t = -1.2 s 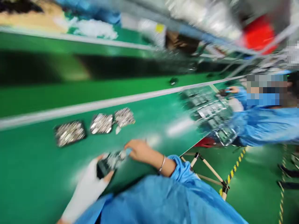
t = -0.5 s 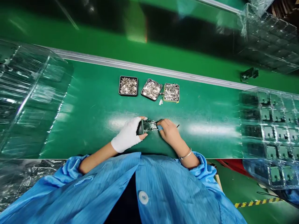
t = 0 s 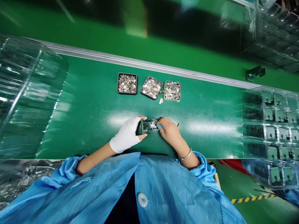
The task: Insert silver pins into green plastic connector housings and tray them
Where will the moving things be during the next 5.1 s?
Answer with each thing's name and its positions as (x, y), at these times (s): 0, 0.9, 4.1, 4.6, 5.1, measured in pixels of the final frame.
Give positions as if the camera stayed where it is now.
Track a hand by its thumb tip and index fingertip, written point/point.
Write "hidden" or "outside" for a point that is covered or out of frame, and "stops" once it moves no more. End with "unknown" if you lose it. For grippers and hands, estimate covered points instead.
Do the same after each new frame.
green plastic connector housing: (149, 126) (147, 125) (143, 129) (144, 128) (144, 123)
black L-shaped hex key: (177, 126) (177, 115) stops
left hand: (145, 133)/(145, 119) (147, 139)/(141, 117) unknown
right hand: (163, 127)/(156, 125) (155, 125)/(154, 125) (145, 122)/(139, 127) (145, 118)/(145, 114) (152, 115)/(151, 113)

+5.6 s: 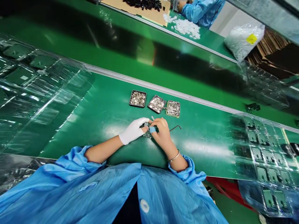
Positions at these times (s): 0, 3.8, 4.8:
green plastic connector housing: (148, 130) (146, 130) (160, 73)
left hand: (147, 127)/(151, 124) (125, 114)/(130, 115) (140, 126)/(144, 124)
right hand: (153, 129)/(150, 127) (145, 141)/(152, 121) (157, 76)/(155, 75)

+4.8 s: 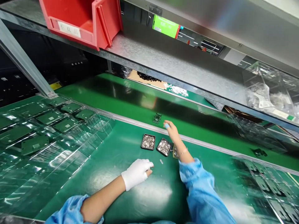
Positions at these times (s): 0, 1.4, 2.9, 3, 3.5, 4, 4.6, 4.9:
left hand: (149, 172)/(152, 169) (43, 130)/(37, 126) (145, 144)/(143, 146) (144, 145)/(143, 147) (145, 139)/(144, 142) (150, 142)/(149, 145) (168, 180)/(163, 181) (167, 199)/(159, 196)
right hand: (165, 124)/(163, 123) (169, 168)/(165, 163) (160, 177)/(159, 165) (160, 177)/(159, 165) (161, 176)/(159, 165) (162, 175)/(160, 165) (168, 179)/(164, 180) (163, 198)/(162, 195)

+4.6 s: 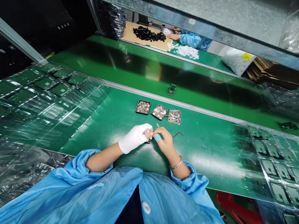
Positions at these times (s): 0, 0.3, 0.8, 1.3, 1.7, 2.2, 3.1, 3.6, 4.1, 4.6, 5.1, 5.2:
green plastic connector housing: (148, 141) (148, 141) (148, 141) (148, 141) (144, 135) (145, 139) (147, 136) (146, 141) (145, 144) stops
left hand: (154, 134)/(150, 135) (150, 146)/(146, 145) (145, 145)/(142, 148) (146, 151)/(143, 149) (147, 140)/(147, 130) (148, 144)/(149, 133) (146, 137)/(148, 132) (145, 137)/(148, 136) (142, 133)/(144, 129) (141, 128)/(141, 128) stops
right hand: (155, 134)/(152, 135) (146, 145)/(148, 144) (144, 147)/(144, 149) (145, 149)/(147, 151) (153, 137)/(150, 137) (153, 138)/(149, 138) (152, 137)/(149, 137) (153, 142)/(146, 135) (155, 127)/(151, 125) (164, 113)/(161, 112) stops

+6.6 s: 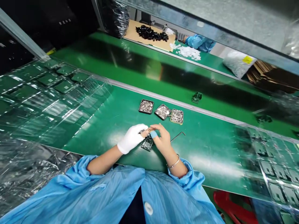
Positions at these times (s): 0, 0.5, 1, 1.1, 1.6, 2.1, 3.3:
left hand: (149, 131)/(148, 134) (148, 130)/(148, 133) (148, 130)/(148, 130) (147, 130)/(147, 131) (147, 130)/(148, 132) (147, 129)/(148, 130) (149, 149)/(151, 131)
right hand: (152, 132)/(149, 128) (150, 132)/(150, 134) (170, 115)/(166, 114) (170, 115)/(167, 114) (167, 114)/(164, 113) (166, 115)/(164, 114) (156, 134)/(156, 136)

